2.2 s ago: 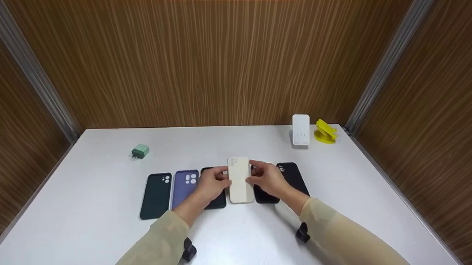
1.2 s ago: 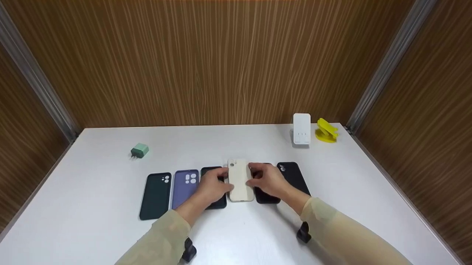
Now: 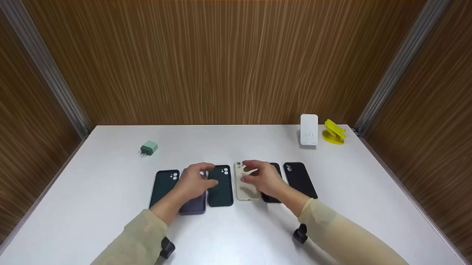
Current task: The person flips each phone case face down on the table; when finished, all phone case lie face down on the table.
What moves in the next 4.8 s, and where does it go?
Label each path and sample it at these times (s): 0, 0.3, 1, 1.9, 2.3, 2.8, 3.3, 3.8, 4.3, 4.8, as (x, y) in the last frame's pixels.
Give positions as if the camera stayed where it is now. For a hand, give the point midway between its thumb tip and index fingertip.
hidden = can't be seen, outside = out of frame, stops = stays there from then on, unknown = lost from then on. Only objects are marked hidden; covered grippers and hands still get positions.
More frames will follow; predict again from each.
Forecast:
left hand: (221, 172) (217, 176) (218, 180) (217, 177) (218, 174) (218, 174) (220, 173) (221, 172) (227, 169) (232, 170)
right hand: (246, 169) (239, 172) (232, 179) (233, 182) (233, 182) (232, 182) (231, 180) (231, 168) stops

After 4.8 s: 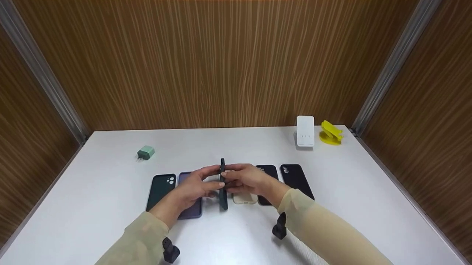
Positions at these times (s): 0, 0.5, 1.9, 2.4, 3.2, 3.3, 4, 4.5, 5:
left hand: (228, 173) (230, 175) (218, 169) (214, 168) (214, 171) stops
right hand: (225, 170) (229, 169) (235, 161) (234, 165) (234, 173) (234, 173) (233, 176) stops

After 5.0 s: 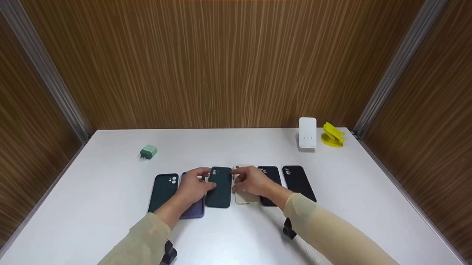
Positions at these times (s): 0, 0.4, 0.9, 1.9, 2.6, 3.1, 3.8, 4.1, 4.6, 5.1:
left hand: (217, 175) (203, 170) (187, 178) (186, 186) (187, 187) (186, 185) (186, 181) (187, 179) (189, 179) (194, 179)
right hand: (235, 179) (233, 176) (213, 181) (207, 185) (206, 189) (205, 190) (206, 190) (204, 189) (204, 189) (204, 175)

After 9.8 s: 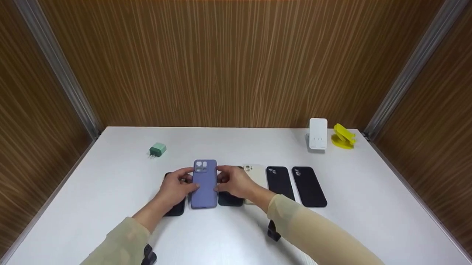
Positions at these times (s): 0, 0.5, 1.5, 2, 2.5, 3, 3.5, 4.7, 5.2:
left hand: (200, 175) (201, 176) (199, 175) (183, 169) (170, 176) (170, 180) (171, 181) (169, 180) (171, 175)
right hand: (219, 176) (219, 177) (219, 177) (214, 174) (193, 177) (188, 185) (188, 189) stops

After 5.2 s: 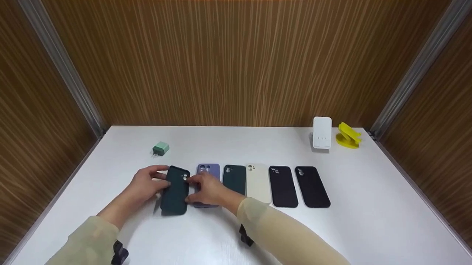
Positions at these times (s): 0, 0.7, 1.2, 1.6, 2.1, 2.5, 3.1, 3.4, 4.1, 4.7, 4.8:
dark green phone case: (176, 191) (179, 188) (179, 188) (180, 188) (181, 188) (185, 187) (189, 187) (190, 187) (187, 180) (181, 178) (179, 179)
left hand: (173, 174) (178, 171) (179, 172) (179, 172) (181, 172) (187, 173) (191, 177) (193, 178) (186, 173) (178, 169) (176, 170)
right hand: (191, 189) (191, 189) (189, 189) (189, 187) (189, 174) (190, 170) (192, 171) (194, 171) (197, 165) (197, 168) (195, 170)

